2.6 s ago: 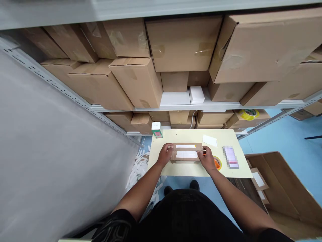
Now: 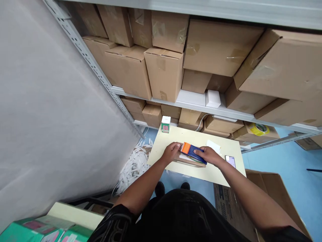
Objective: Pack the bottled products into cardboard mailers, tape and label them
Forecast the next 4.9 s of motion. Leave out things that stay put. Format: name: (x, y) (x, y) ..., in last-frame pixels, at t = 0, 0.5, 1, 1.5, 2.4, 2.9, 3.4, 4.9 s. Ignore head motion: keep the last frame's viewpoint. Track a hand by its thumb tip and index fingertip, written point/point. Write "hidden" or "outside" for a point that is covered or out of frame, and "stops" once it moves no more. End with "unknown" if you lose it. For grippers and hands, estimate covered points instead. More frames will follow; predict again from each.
small cardboard mailer with white labels: (191, 157) (192, 156) (192, 156) (192, 156) (192, 156) (192, 156) (200, 156) (202, 156)
orange and blue tape dispenser: (194, 153) (193, 154) (194, 154) (194, 153) (197, 152) (196, 151) (198, 153) (201, 154)
left hand: (180, 145)/(183, 148) (183, 146)/(182, 149) (184, 150)/(182, 150) (183, 147)/(180, 149) (177, 148)/(176, 149) (181, 151)/(181, 151) (186, 165)/(188, 142) (191, 169)/(190, 143)
right hand: (194, 152)/(197, 156) (192, 152)/(197, 157) (194, 153)/(198, 157) (193, 151)/(198, 156) (195, 150)/(202, 155) (193, 149)/(201, 154) (192, 150)/(201, 155) (196, 151)/(204, 155)

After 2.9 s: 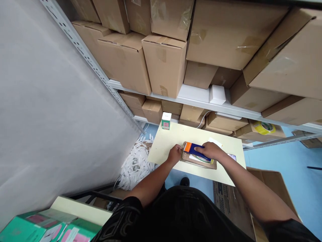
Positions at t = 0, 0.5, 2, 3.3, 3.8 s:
small cardboard mailer with white labels: (199, 157) (202, 159) (204, 157) (195, 151) (195, 151)
orange and blue tape dispenser: (197, 151) (199, 153) (202, 154) (209, 147) (198, 146)
left hand: (182, 149)/(181, 150) (186, 164)/(189, 140) (191, 168)/(191, 141) (183, 161)/(188, 144) (182, 154)/(187, 147)
right hand: (194, 148)/(202, 153) (193, 150)/(202, 155) (197, 150)/(205, 154) (209, 143)/(212, 149) (199, 143)/(202, 148)

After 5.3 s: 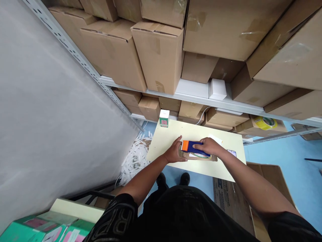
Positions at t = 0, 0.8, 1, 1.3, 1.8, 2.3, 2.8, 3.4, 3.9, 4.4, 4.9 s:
small cardboard mailer with white labels: (198, 153) (199, 152) (199, 153) (197, 151) (197, 150) (195, 150) (193, 146) (189, 146) (189, 143) (192, 146) (192, 144)
orange and blue tape dispenser: (195, 148) (195, 147) (195, 148) (197, 148) (199, 148) (193, 148) (202, 145) (221, 149) (221, 151) (215, 151) (216, 152)
left hand: (185, 161)/(184, 143) (187, 163)/(184, 138) (187, 163)/(187, 139) (183, 160)/(184, 146) (185, 158)/(184, 148) (181, 150)/(181, 149) (176, 145)/(176, 148) (172, 145)/(172, 147) (173, 145)/(171, 147) (177, 148)/(176, 150) (180, 147)/(178, 137)
right hand: (192, 146)/(199, 149) (193, 146)/(199, 149) (192, 147)/(200, 150) (194, 147)/(200, 149) (194, 146)/(201, 149) (190, 147)/(197, 148) (199, 144)/(206, 148) (219, 146)/(227, 152) (220, 149)/(228, 154) (212, 149)/(220, 153) (210, 149)/(217, 152)

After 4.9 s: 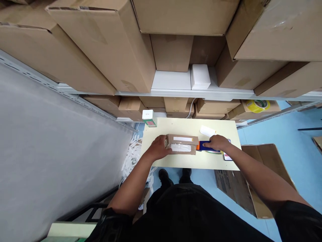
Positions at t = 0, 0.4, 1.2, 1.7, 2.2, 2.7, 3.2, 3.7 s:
small cardboard mailer with white labels: (182, 145) (178, 143) (175, 144) (176, 148) (176, 143) stops
left hand: (169, 150)/(167, 139) (184, 155)/(189, 138) (181, 150)/(183, 139) (163, 144)/(162, 142) (163, 154)/(161, 150) (166, 148)/(164, 147) (167, 144)/(166, 145) (165, 155)/(163, 145)
right hand: (202, 145)/(211, 147) (199, 144)/(208, 146) (206, 147)/(209, 151) (197, 146)/(196, 148) (190, 156)/(192, 149) (189, 152)/(192, 155) (191, 143)/(191, 150) (190, 153)/(191, 149)

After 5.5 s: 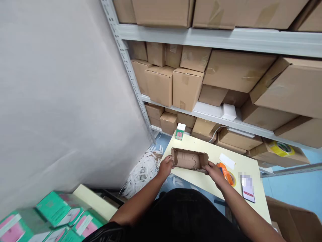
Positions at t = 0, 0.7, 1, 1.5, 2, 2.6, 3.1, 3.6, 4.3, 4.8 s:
small cardboard mailer with white labels: (190, 160) (176, 186) outside outside outside outside outside outside outside outside
crumpled white packing paper: hidden hidden hidden hidden hidden hidden outside outside outside (140, 222)
left hand: (173, 160)/(172, 156) (161, 212)/(156, 205) outside unknown
right hand: (204, 166)/(202, 166) (191, 175)/(192, 173) (172, 221)/(167, 211) outside outside outside outside outside outside (165, 236)/(162, 224)

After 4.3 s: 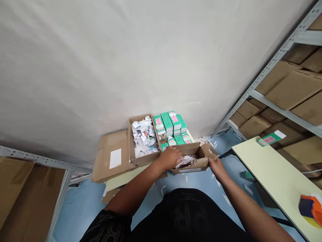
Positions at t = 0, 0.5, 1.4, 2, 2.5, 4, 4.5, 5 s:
small cardboard mailer with white labels: (189, 159) (241, 156) (282, 158) (282, 159) (285, 158) (284, 158) (278, 161) (280, 156)
green and white product box: (271, 138) (271, 138) (271, 138) (267, 132) (270, 130) (277, 160) (277, 160) (278, 155)
crumpled white packing paper: (185, 161) (224, 154) (264, 157) (271, 158) (271, 158) hidden hidden hidden
left hand: (182, 159)/(183, 157) (229, 152)/(227, 148) (267, 145)/(267, 146) (284, 133)/(280, 128) (279, 125)/(274, 121) (274, 149)/(271, 148) unknown
right hand: (207, 157)/(204, 156) (259, 166)/(252, 162) (300, 172)/(295, 171) (301, 172)/(295, 172) (306, 172)/(298, 171) (298, 168)/(298, 170) (297, 175)/(295, 180) (298, 170)/(295, 172)

